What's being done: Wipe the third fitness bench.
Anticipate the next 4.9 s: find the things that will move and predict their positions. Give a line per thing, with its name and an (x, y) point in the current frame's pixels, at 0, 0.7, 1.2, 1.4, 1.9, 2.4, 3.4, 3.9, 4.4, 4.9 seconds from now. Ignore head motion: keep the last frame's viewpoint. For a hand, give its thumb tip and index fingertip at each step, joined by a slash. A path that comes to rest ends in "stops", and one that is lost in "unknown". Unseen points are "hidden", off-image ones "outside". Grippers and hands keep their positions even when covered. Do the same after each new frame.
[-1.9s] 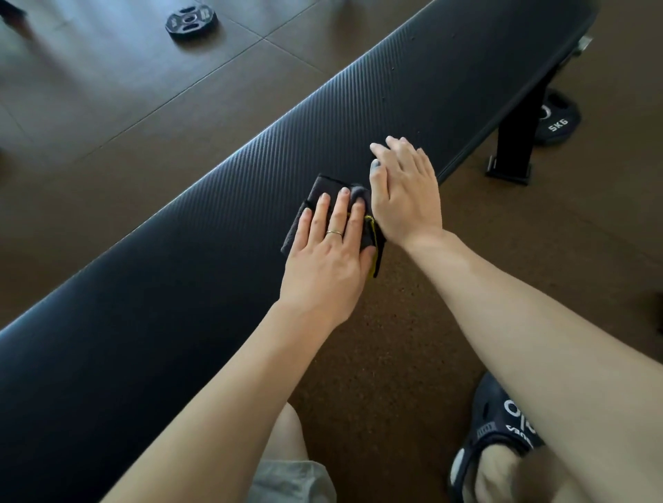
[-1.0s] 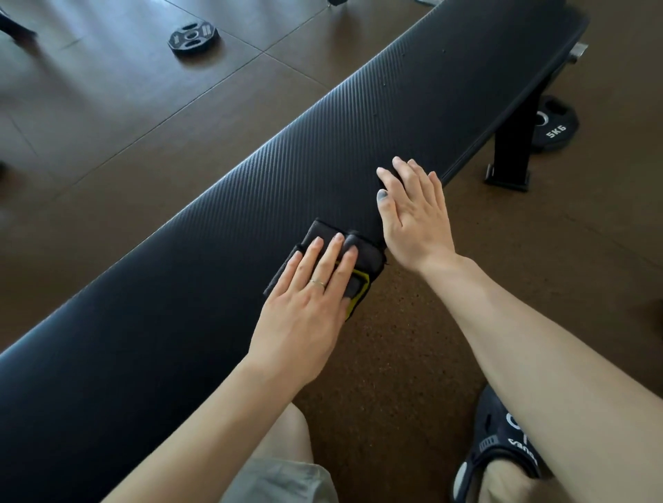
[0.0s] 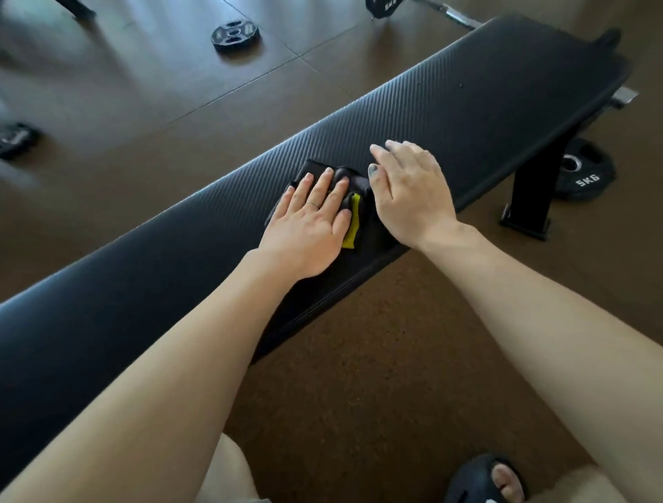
dark gray rag with yellow trim: (319, 201) (350, 189) (372, 168) (394, 190) (394, 204) (413, 189) (452, 161) (451, 166) (411, 124) (388, 152)
left hand: (345, 207)/(342, 174) (377, 188)/(355, 158) (405, 168)/(380, 141) (432, 190)/(410, 157) (425, 219)/(413, 182) (449, 207)/(436, 165) (487, 181)/(476, 145) (482, 183)/(477, 147) (431, 132)/(428, 104) (410, 159)/(402, 130)
right hand: (377, 166)/(378, 147) (422, 128)/(413, 135) (428, 123)/(420, 128) (432, 120)/(422, 128) (432, 125)/(423, 128) (470, 127)/(467, 119) (513, 97)/(503, 108) (514, 96)/(499, 107) (460, 96)/(452, 110) (477, 107)/(461, 114)

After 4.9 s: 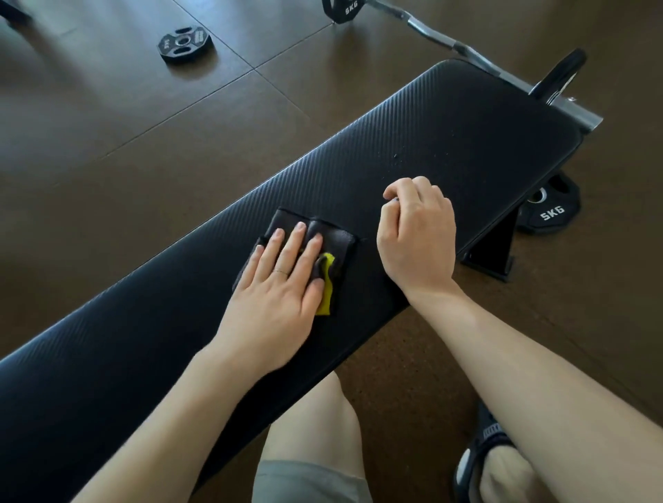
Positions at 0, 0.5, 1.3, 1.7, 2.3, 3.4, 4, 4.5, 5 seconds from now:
dark gray rag with yellow trim: (298, 259) (318, 229) (393, 250) (399, 265) (434, 219) (428, 181) (435, 206) (449, 185) (445, 208)
left hand: (320, 272)/(317, 226) (345, 238)/(335, 196) (423, 266)/(415, 218) (425, 298)/(423, 247) (450, 232)/(447, 182) (369, 233)/(358, 218) (362, 235)/(358, 214) (366, 237)/(361, 219) (366, 238)/(361, 219)
right hand: (401, 200)/(388, 199) (405, 200)/(391, 204) (477, 196)/(467, 185) (482, 195)/(471, 182) (498, 199)/(491, 176) (410, 205)/(401, 168) (419, 236)/(398, 199) (445, 204)/(431, 166) (438, 236)/(422, 198)

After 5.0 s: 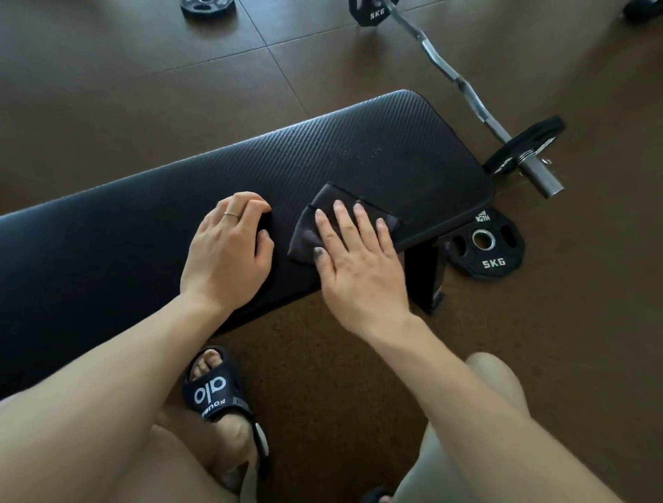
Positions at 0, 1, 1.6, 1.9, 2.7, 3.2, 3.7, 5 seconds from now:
dark gray rag with yellow trim: (339, 226) (403, 212) (388, 146) (358, 164) (466, 176) (456, 168) (320, 193) (389, 98)
left hand: (262, 234)/(265, 215) (274, 233)/(267, 218) (277, 233)/(267, 216) (277, 232)/(267, 216) (279, 232)/(268, 217) (277, 232)/(266, 217) (275, 232)/(264, 214) (272, 226)/(267, 217)
right hand: (322, 250)/(324, 211) (386, 229)/(406, 202) (368, 153)/(381, 128) (346, 173)/(341, 143) (457, 182)/(474, 160) (431, 169)/(447, 144) (300, 212)/(292, 176) (383, 98)/(394, 85)

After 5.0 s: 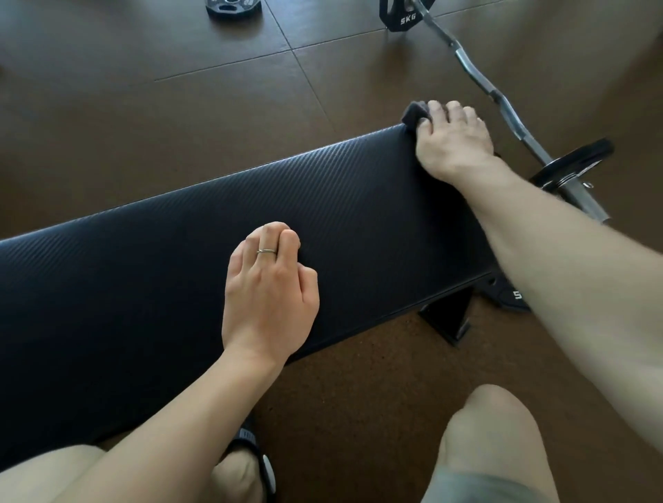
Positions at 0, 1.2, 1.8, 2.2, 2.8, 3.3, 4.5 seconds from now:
dark gray rag with yellow trim: (430, 119) (510, 206) (424, 227) (373, 270) (232, 293) (239, 256) (174, 266)
left hand: (297, 267)/(291, 253) (297, 269)/(292, 255) (295, 263)/(291, 252) (293, 263)/(292, 253) (149, 192)/(157, 178) (132, 207)/(147, 200) (138, 214)/(146, 198)
right hand: (425, 120)/(436, 105) (503, 208)/(528, 184) (409, 239)/(401, 202) (352, 302)/(340, 257) (198, 319)/(196, 269) (204, 269)/(214, 225) (140, 295)/(143, 247)

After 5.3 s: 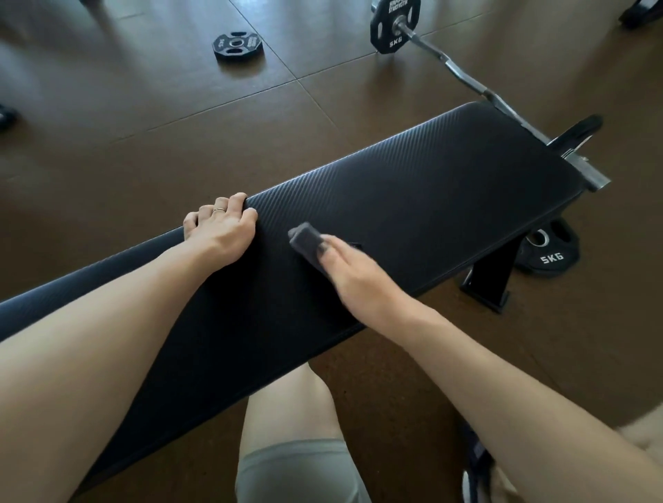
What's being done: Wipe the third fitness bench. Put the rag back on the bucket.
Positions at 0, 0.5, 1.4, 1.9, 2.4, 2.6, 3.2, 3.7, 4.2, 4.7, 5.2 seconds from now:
dark gray rag with yellow trim: (319, 249) (339, 219) hidden hidden hidden hidden hidden hidden hidden hidden hidden
left hand: (243, 209)/(243, 199) (321, 169)/(334, 171) unknown
right hand: (319, 244)/(296, 244) (341, 203)/(313, 204) unknown

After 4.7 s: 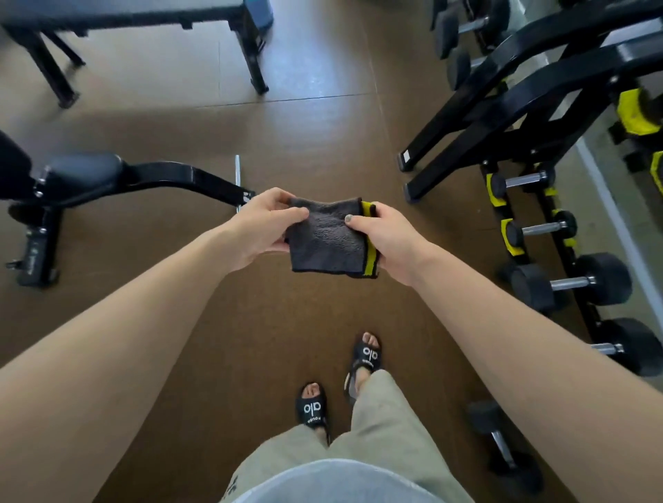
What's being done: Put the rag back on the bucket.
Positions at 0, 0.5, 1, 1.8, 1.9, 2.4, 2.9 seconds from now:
dark gray rag with yellow trim: (331, 238) (335, 63) outside outside outside outside outside
left hand: (305, 214)/(302, 206) (316, 73)/(319, 60) outside outside outside outside outside
right hand: (348, 218)/(346, 215) (347, 63)/(340, 47) outside outside outside outside outside

